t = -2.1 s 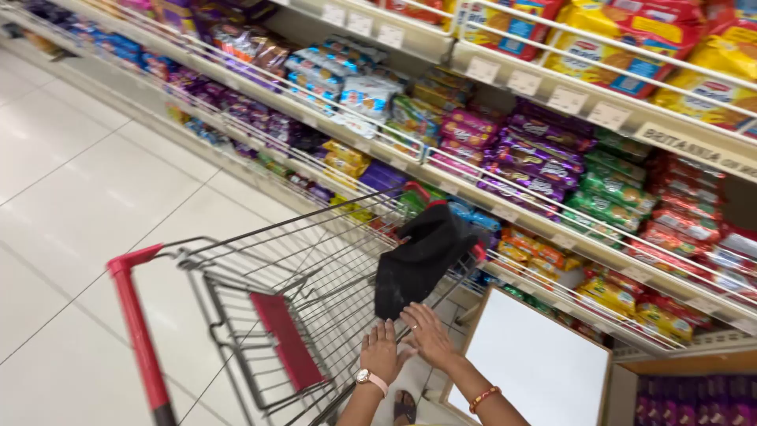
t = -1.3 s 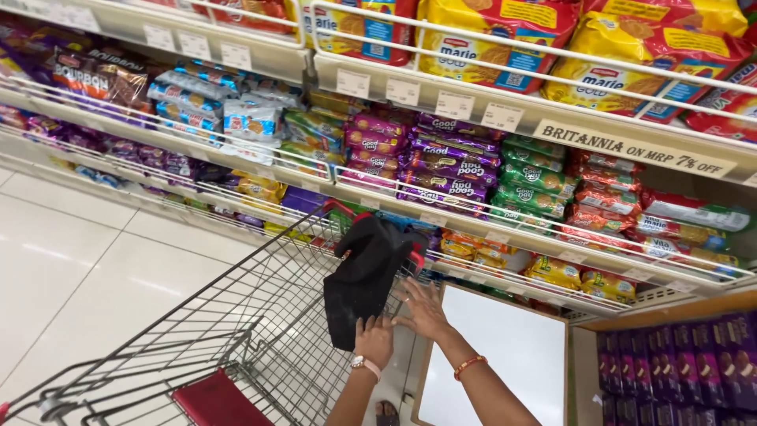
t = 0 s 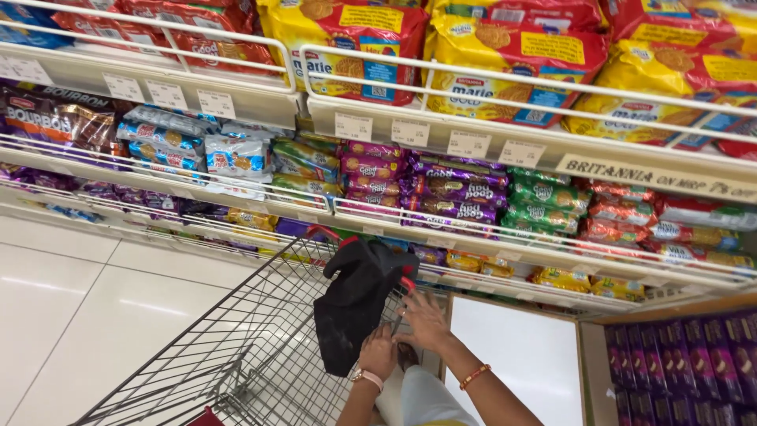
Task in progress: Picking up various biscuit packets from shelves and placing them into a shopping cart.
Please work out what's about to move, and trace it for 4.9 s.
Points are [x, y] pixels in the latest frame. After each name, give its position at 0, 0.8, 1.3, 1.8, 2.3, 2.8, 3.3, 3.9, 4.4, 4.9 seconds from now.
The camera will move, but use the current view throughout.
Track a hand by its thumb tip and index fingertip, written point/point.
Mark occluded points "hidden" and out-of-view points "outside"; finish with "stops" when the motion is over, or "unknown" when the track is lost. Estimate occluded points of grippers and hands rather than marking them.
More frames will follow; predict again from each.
metal shopping cart with red trim: [248, 353] [265, 370] [276, 354] [288, 356] [291, 321] [291, 298] [279, 380] stops
Vita Marie biscuit roll pack: [707, 215] [707, 215] [707, 215] [707, 215] [707, 215] [707, 215] [707, 215] [720, 210] [717, 207] [753, 214]
left hand: [394, 342]/[390, 325] [418, 324]/[414, 309] [415, 298]/[405, 290] [424, 315]/[419, 302] [423, 320]/[420, 305] [430, 320]/[426, 305] [471, 309]/[464, 286] [706, 220]/[666, 196] [718, 219]/[647, 191] [741, 250]/[692, 194]
right hand: [395, 341]/[400, 311] [423, 307]/[423, 296] [422, 308]/[417, 296] [428, 313]/[423, 307] [437, 314]/[435, 309] [448, 316]/[447, 310] [494, 301]/[490, 293] [755, 219]/outside [745, 214]/outside outside

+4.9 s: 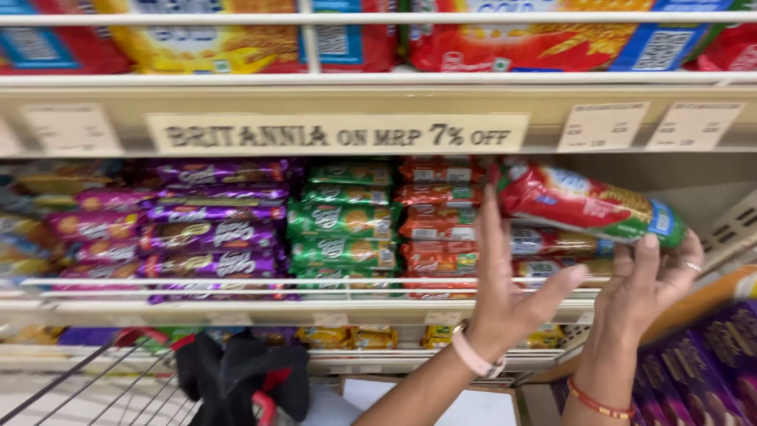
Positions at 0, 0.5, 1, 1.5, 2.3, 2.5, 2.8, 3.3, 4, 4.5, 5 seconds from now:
Vita Marie biscuit roll pack: [588, 204] [181, 359] outside [155, 412] [134, 421] stops
Vita Marie biscuit roll pack: hidden hidden hidden hidden hidden hidden hidden [493, 224] [540, 224] [539, 231] [548, 229]
left hand: [585, 275]/[492, 188] outside outside outside [142, 389]/[161, 391] [128, 384]/[141, 372] [137, 357]/[130, 328] [459, 275]/[469, 246] [518, 295]/[508, 264] [566, 268]/[504, 228] [553, 245]/[493, 208]
right hand: [648, 238]/[678, 229] [295, 347]/[310, 325] [128, 380]/[140, 364] [173, 381]/[180, 365] [162, 385]/[166, 384] [139, 389]/[141, 385] [162, 369]/[141, 336] [530, 227]/[529, 223] [576, 233]/[605, 240] [573, 221]/[572, 219] [582, 218]/[582, 208]

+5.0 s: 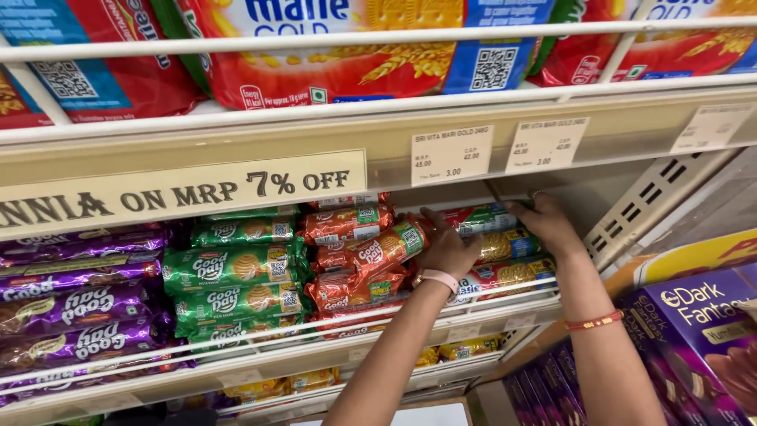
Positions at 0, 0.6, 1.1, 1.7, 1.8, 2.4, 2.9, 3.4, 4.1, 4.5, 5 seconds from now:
Vita Marie biscuit roll pack: [475, 220] [492, 211] [488, 200] [534, 224] [539, 235] outside outside outside outside stops
left hand: [482, 236]/[419, 206] [474, 204]/[414, 198] [463, 200]/[409, 199] [454, 207]/[415, 167] [446, 216]/[398, 166] outside outside outside outside outside/[31, 421] [399, 337]/[410, 309]
right hand: [505, 205]/[505, 194] [510, 214]/[513, 196] [518, 201]/[547, 176] [572, 261]/[650, 272] [600, 280]/[655, 273] [169, 416]/[195, 371] outside outside outside [195, 400]/[185, 357] [578, 279]/[570, 263]

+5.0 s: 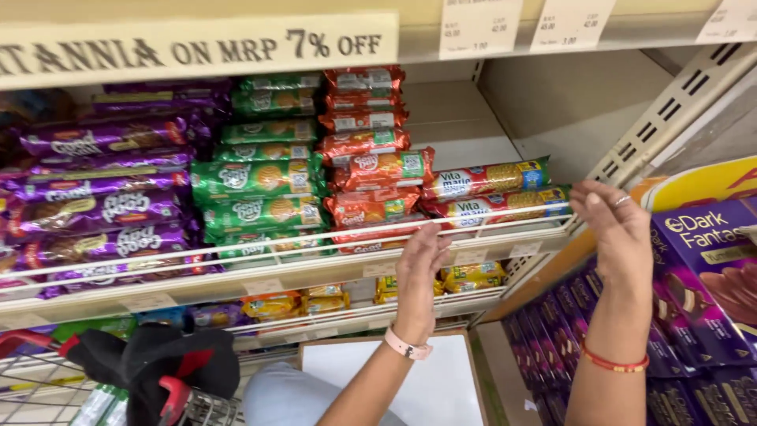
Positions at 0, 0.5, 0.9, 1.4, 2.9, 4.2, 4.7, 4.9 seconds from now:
black cloth bag: [160, 367] [160, 367] [160, 367] [160, 367] [160, 367] [135, 359] [159, 372] [159, 372]
Vita Marie biscuit roll pack: [487, 179] [491, 172] [484, 171] [541, 163] outside outside stops
left hand: [429, 240]/[437, 222] [467, 174]/[443, 223] [471, 161]/[445, 214] [477, 139]/[445, 153] outside [110, 386]/[125, 394] [248, 306]/[243, 299] [398, 256]/[394, 230]
right hand: [591, 196]/[585, 184] [555, 171]/[561, 177] [538, 157]/[548, 170] [618, 120]/[637, 105] [119, 386]/[134, 370] [133, 409]/[124, 390] [264, 300]/[248, 283] [399, 223]/[385, 206]

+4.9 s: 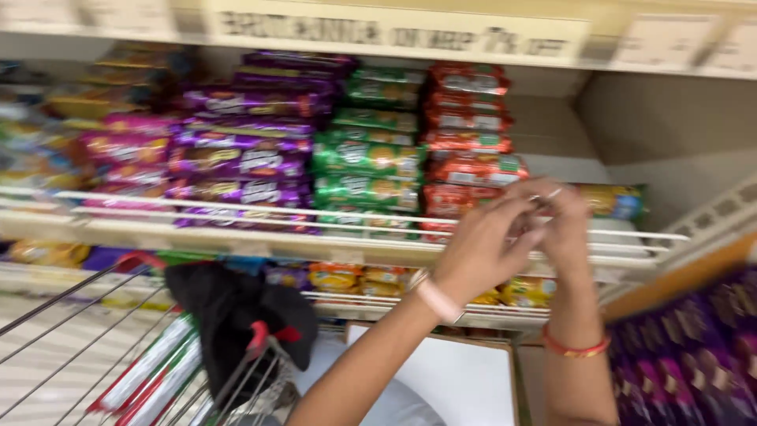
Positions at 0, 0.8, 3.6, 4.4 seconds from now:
Vita Marie biscuit roll pack: [603, 201] [585, 182] [487, 138] [145, 347]
left hand: [538, 238]/[534, 214] [590, 193]/[547, 157] [311, 92]/[377, 75] [80, 372]/[79, 387]
right hand: [521, 211]/[512, 192] [615, 164]/[622, 170] [574, 195]/[569, 193] [151, 300]/[157, 300]

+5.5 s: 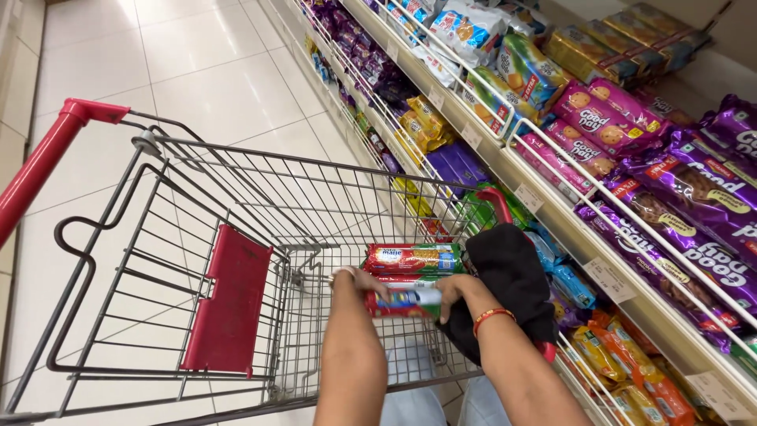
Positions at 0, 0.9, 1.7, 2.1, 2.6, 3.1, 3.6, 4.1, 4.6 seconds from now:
small orange Good Day biscuit pack: hidden hidden outside outside outside outside [364, 301] [355, 358] [346, 387]
left hand: [388, 302]/[382, 302] [425, 258]/[412, 253] outside outside outside [650, 278]/[636, 224] [357, 316]/[353, 311] [352, 364]/[353, 353] [408, 298]/[406, 294]
right hand: [446, 324]/[433, 297] [446, 246]/[455, 233] outside outside outside [740, 304]/outside [381, 305]/[383, 287] [381, 354]/[377, 347] [412, 289]/[418, 292]

